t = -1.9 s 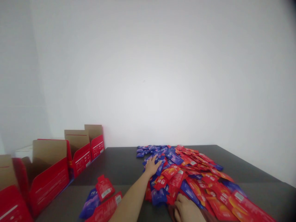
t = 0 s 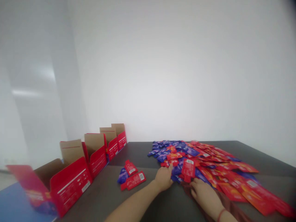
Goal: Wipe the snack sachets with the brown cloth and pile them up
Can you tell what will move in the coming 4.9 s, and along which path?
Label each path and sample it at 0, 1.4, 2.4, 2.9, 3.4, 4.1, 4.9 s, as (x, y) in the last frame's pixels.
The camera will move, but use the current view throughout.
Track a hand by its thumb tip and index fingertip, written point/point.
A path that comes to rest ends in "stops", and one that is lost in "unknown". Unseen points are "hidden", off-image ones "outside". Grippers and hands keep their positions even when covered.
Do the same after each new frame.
brown cloth: (228, 205) (225, 210) (233, 211) (236, 213) (235, 209) (244, 208) (232, 210)
red snack sachet: hidden (175, 199) (184, 202) (183, 203) (184, 200) (188, 199) (184, 207)
left hand: (175, 180)/(173, 165) (175, 218)/(177, 209) (178, 216)/(174, 211) (174, 212)/(173, 210) (178, 216)/(176, 198) (182, 217)/(182, 195) (171, 206)/(174, 201)
right hand: (194, 188)/(191, 191) (184, 207)/(179, 202) (199, 198)/(192, 195) (202, 207)/(192, 201) (204, 206)/(195, 201) (207, 190)/(203, 194) (194, 203)/(189, 203)

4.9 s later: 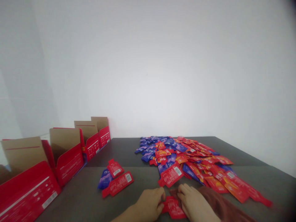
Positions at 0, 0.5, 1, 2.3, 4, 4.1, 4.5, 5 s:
brown cloth: (216, 202) (224, 204) (224, 205) (248, 217) (215, 204) (211, 204) (220, 201) (223, 204)
red snack sachet: (174, 208) (176, 206) (178, 206) hidden (113, 183) stops
red snack sachet: (171, 175) (171, 175) (171, 175) hidden (172, 201) (169, 202) (176, 199) (177, 197)
left hand: (160, 208)/(163, 202) (162, 208)/(167, 196) (160, 207)/(166, 187) unknown
right hand: (182, 200)/(178, 201) (196, 203)/(187, 201) (196, 205)/(184, 199) (192, 191)/(189, 191) (182, 202)/(174, 198) (178, 205)/(171, 201) (188, 192)/(182, 191) (193, 194)/(185, 189)

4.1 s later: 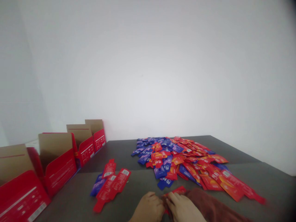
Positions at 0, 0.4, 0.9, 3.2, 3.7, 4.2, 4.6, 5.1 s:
brown cloth: (208, 205) (217, 201) (219, 205) hidden (242, 218) (245, 219) (224, 202) (221, 202)
red snack sachet: (166, 206) (173, 202) (174, 200) hidden hidden (127, 175) (128, 178) (128, 178)
blue snack sachet: (165, 183) (165, 183) (165, 183) (165, 183) (165, 183) (165, 183) (166, 181) (170, 177)
left hand: (164, 212)/(161, 214) (165, 210)/(162, 211) (162, 210)/(162, 206) unknown
right hand: (175, 208)/(168, 205) (185, 194)/(179, 193) (190, 196)/(182, 191) unknown

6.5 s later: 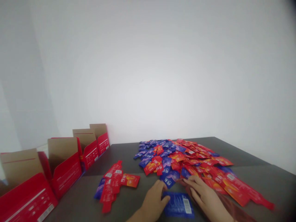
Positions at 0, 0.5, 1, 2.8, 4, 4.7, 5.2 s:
brown cloth: (230, 208) (216, 207) hidden hidden (206, 198) (217, 198) (206, 197)
blue snack sachet: (179, 205) (169, 211) (172, 206) (168, 186) (163, 187) (173, 192) (173, 194)
left hand: (164, 201)/(166, 194) (158, 210)/(163, 202) (158, 207)/(164, 199) (162, 193)/(165, 188) (159, 192)/(165, 174) (165, 202)/(168, 182) (168, 204)/(168, 186)
right hand: (191, 187)/(183, 182) (183, 211)/(176, 207) unknown

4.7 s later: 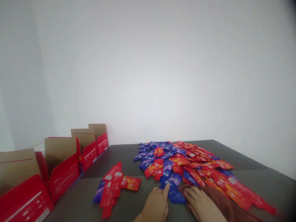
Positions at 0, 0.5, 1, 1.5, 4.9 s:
brown cloth: (220, 202) (209, 201) (213, 199) (219, 203) hidden
blue snack sachet: (176, 195) (176, 197) (177, 200) (177, 199) (131, 173)
red snack sachet: (159, 174) (159, 174) (159, 174) (159, 174) (162, 169)
left hand: (167, 205)/(170, 185) (170, 208)/(170, 189) (170, 204)/(172, 193) (167, 200)/(172, 192) (162, 170)/(162, 171)
right hand: (189, 205)/(182, 196) (178, 209)/(169, 198) (189, 212)/(178, 198) (194, 213)/(184, 197) unknown

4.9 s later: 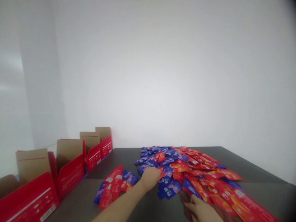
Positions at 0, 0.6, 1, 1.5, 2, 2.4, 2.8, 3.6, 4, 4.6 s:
brown cloth: hidden (199, 216) (184, 212) (207, 215) (211, 220) (208, 218) (213, 219) (197, 212) (206, 209) (204, 207)
red snack sachet: (160, 175) (171, 199) (175, 220) (172, 211) (173, 208) (168, 209) (172, 204) (166, 200) (173, 205) (172, 204)
left hand: (161, 176)/(161, 177) (158, 202)/(160, 203) (164, 219)/(167, 219) (164, 217)/(164, 217) (164, 214)/(163, 212) (164, 214)/(165, 211) (163, 208)/(167, 206) (164, 208)/(165, 208) stops

